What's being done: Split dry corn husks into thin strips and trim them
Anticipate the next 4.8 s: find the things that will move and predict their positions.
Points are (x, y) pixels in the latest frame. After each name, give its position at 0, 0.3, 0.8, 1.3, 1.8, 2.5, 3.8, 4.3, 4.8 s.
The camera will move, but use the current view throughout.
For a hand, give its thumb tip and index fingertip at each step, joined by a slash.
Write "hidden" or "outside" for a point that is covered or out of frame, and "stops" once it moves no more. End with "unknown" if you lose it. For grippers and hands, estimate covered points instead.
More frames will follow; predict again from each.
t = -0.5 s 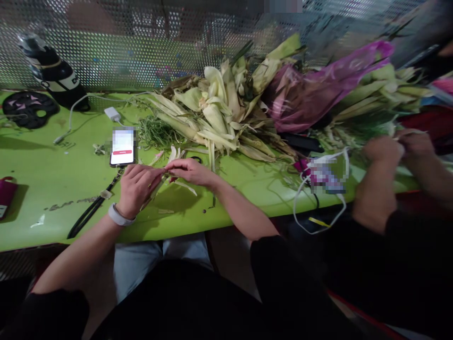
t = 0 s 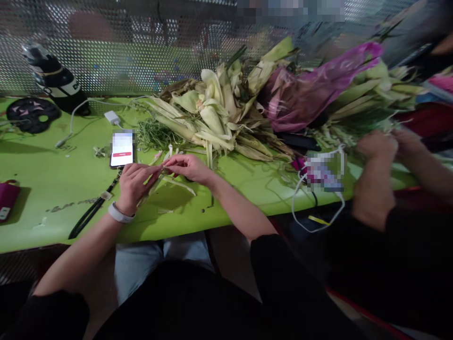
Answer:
bunch of thin corn husk strips: (162, 170) (163, 167) (160, 170) (164, 174) (162, 175) (166, 176) (167, 175) (164, 178) (164, 179)
left hand: (159, 175)/(162, 169) (156, 170)/(156, 163) (150, 160)/(148, 165) (158, 170)/(156, 175) (160, 169)/(159, 173) (165, 179)/(166, 177) (161, 183)/(170, 178) (163, 179)/(162, 182) (160, 178)/(161, 182)
right hand: (167, 169)/(163, 169) (175, 165)/(173, 166) (170, 169)/(174, 171) (169, 176)/(170, 179) (167, 175)/(168, 178) (166, 174)/(163, 174) (164, 169)/(165, 171) (165, 182)/(165, 178) (166, 183)/(166, 182)

